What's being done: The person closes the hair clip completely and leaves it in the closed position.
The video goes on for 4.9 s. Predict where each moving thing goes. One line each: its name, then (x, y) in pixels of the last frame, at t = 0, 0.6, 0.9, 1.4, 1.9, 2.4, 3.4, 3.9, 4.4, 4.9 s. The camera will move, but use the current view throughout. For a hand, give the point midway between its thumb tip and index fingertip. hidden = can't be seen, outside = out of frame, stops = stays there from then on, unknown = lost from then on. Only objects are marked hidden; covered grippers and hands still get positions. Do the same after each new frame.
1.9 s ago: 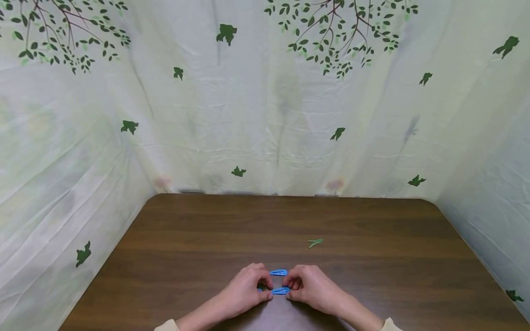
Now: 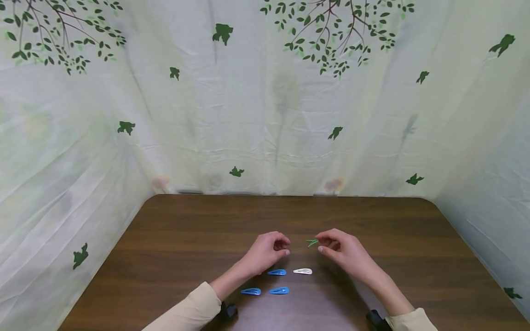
green snap hair clip: (313, 242) (313, 242) (313, 242) (314, 242) (314, 242) (313, 242) (309, 241) (305, 241) (300, 241) (293, 244)
left hand: (282, 248) (289, 245) (289, 244) (289, 242) (290, 243) (289, 243) (280, 244) (275, 242) (271, 242) (265, 245)
right hand: (310, 243) (310, 237) (312, 237) (310, 240) (309, 240) (308, 241) (305, 241) (302, 241) (298, 242) (291, 246)

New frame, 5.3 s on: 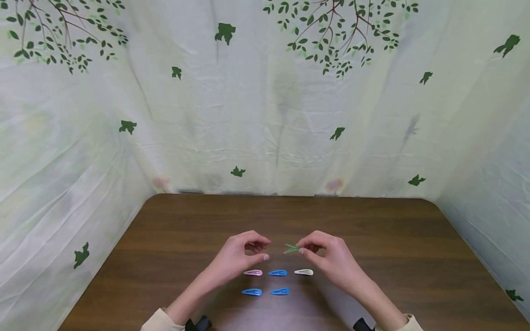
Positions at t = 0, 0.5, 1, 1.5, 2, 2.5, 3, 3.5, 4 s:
green snap hair clip: (291, 249) (288, 257) (286, 260) (286, 260) (289, 261) (292, 260) (294, 259) (300, 263) (306, 272)
left hand: (263, 251) (267, 258) (275, 265) (276, 266) (276, 264) (281, 262) (282, 262) (286, 267) (291, 275)
right hand: (291, 251) (287, 259) (284, 263) (284, 262) (286, 263) (291, 257) (292, 259) (294, 268) (302, 275)

